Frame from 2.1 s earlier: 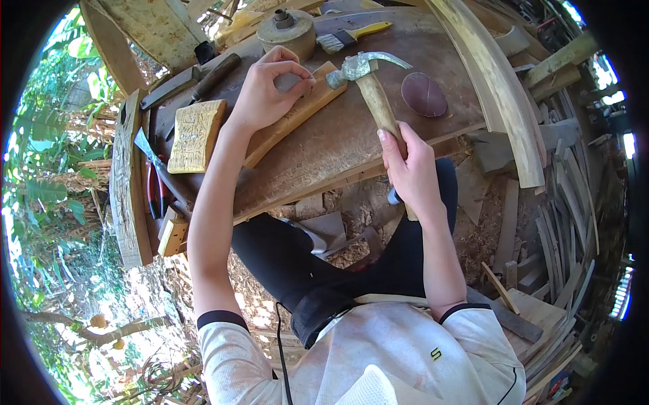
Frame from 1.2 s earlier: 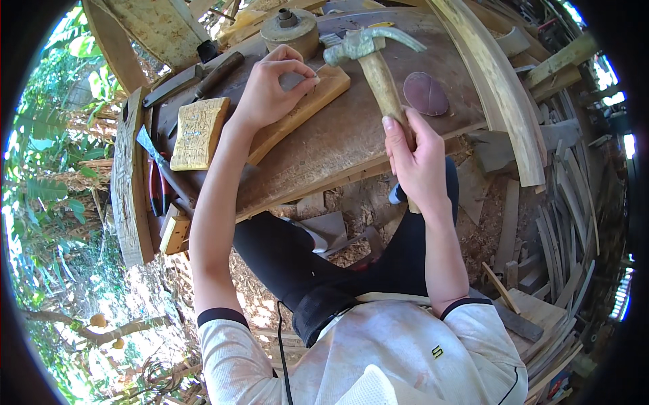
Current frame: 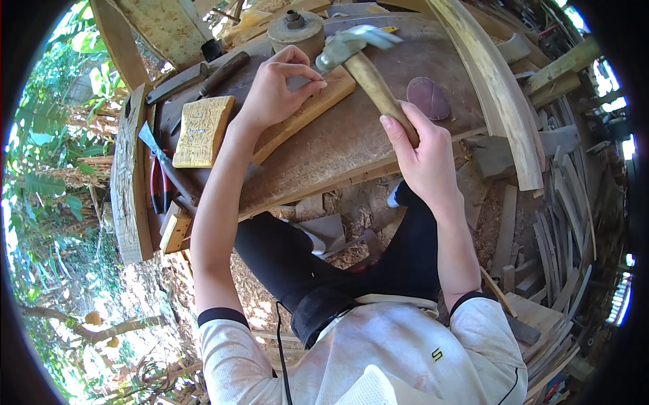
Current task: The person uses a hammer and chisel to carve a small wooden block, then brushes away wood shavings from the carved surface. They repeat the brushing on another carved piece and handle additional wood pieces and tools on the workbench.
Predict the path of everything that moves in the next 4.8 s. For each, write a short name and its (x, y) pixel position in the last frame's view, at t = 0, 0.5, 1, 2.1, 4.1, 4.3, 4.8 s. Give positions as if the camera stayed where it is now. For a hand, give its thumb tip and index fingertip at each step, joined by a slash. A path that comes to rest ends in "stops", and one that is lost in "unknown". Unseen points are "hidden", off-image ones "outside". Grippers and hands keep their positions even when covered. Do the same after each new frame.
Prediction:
claw hammer with wooden handle: (373, 86) (381, 100) (379, 104) (380, 104) (374, 103) stops
right hand: (385, 119)/(391, 109) (390, 129)/(390, 131) (386, 133)/(391, 131) (385, 134)/(391, 134) (379, 133)/(384, 128) stops

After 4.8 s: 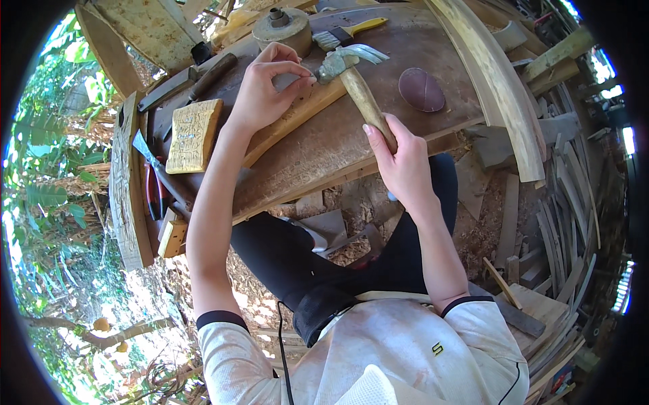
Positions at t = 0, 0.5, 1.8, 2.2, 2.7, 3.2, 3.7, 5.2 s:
right hand: (370, 129)/(375, 125) (371, 129)/(376, 125) (380, 129)/(383, 125) (377, 139)/(384, 133) stops

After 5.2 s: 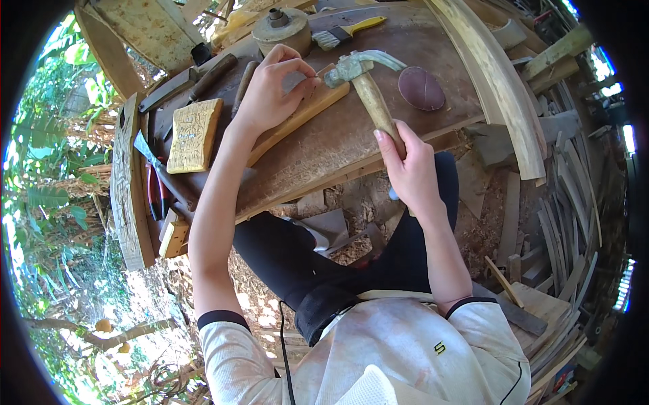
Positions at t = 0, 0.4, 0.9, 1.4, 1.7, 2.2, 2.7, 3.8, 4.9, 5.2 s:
claw hammer with wooden handle: (374, 103) (373, 105) (374, 105) (375, 105) (379, 87) (369, 84) (378, 103) (376, 105) (366, 88) (375, 101)
right hand: (379, 135)/(384, 131) (377, 137)/(382, 134) (377, 136)/(382, 133) (378, 136)/(382, 133) (385, 122)/(388, 117) (379, 115)/(385, 108) (385, 135)/(387, 130) (382, 137)/(385, 137) (374, 118)/(379, 108) (383, 131)/(384, 129)

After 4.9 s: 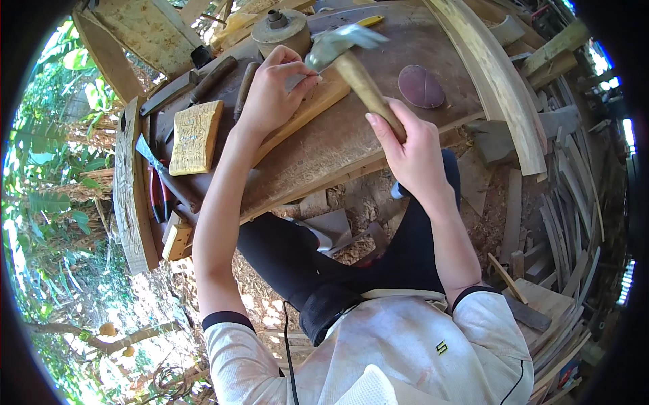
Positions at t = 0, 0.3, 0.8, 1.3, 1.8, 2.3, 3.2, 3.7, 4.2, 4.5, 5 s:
claw hammer with wooden handle: (364, 88) (374, 100) (375, 103) (377, 103) (377, 103) (378, 102) (367, 88) (370, 86) (374, 101) stops
right hand: (372, 118)/(377, 107) (382, 130)/(384, 128) (379, 134)/(384, 130) (380, 133)/(385, 130) (380, 134)/(384, 132) (381, 133)/(384, 131) (377, 122)/(383, 110) (380, 119)/(386, 109) (382, 132)/(385, 126) (380, 135)/(384, 131) (377, 138)/(382, 134)

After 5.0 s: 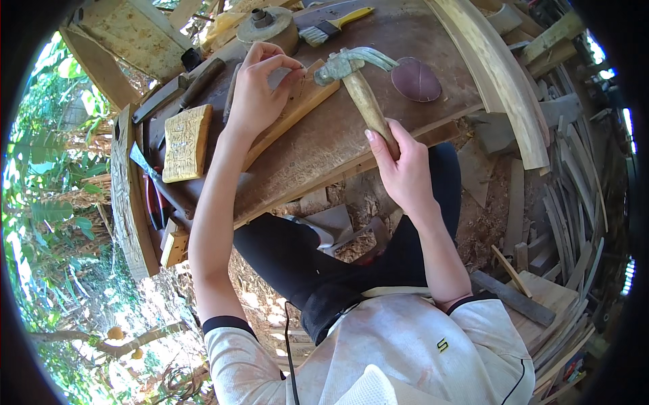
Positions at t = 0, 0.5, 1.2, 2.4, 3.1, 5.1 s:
claw hammer with wooden handle: (365, 101) (365, 101) (367, 101) (378, 89) stops
long carved wooden block: (291, 113) (291, 113) (291, 113) (291, 113) (291, 113) (226, 64)
yellow-handled paintbrush: (334, 25) (334, 25) (334, 25) (334, 25) hidden (273, 43)
left hand: (296, 73)/(295, 64) (298, 75)/(296, 66) (290, 68)/(283, 64) (284, 60)/(270, 73) (303, 60)/(277, 73) (209, 47)/(253, 45)
right hand: (371, 135)/(376, 131) (371, 135)/(376, 131) (372, 134)/(376, 131) (374, 45)/(381, 50) (330, 27)/(345, 18) (309, 29)/(301, 31)

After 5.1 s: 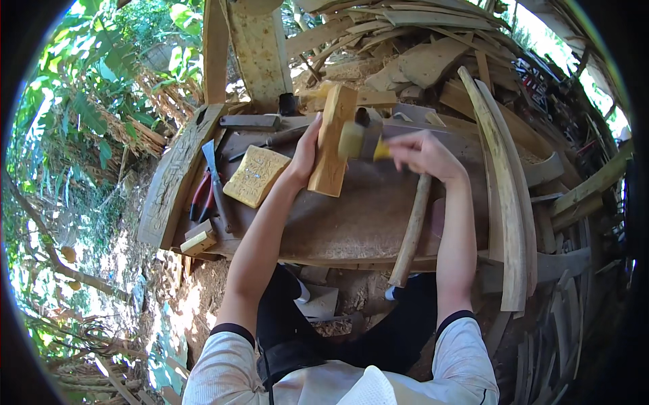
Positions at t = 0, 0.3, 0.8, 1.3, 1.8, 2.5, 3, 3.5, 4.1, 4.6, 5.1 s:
long carved wooden block: (333, 140) (337, 141) (343, 142) (342, 141) (342, 137) (342, 139) (338, 137) (336, 136) (319, 128) (315, 128) (325, 129)
yellow-handled paintbrush: (371, 146) (383, 144) (383, 136) (381, 119) (378, 157) (385, 122) (389, 129) (394, 109) (381, 111) (378, 117) (386, 113)
left hand: (323, 113)/(353, 131) (323, 110)/(354, 130) (333, 117)/(360, 135) (333, 121)/(356, 134) (330, 120)/(353, 132) (334, 114)/(356, 131) (331, 116)/(361, 127) (325, 113)/(361, 121) (302, 110)/(334, 109) (299, 111)/(333, 107) (311, 110)/(345, 113)
right hand: (398, 146)/(391, 142) (406, 143)/(399, 143) (405, 139)/(403, 138) (414, 129)/(404, 120) (414, 136)/(399, 132) (423, 118)/(408, 115) (429, 117)/(408, 116) (426, 117)/(405, 116) (419, 122)/(395, 122) (418, 119)/(396, 121) (419, 118)/(399, 115)

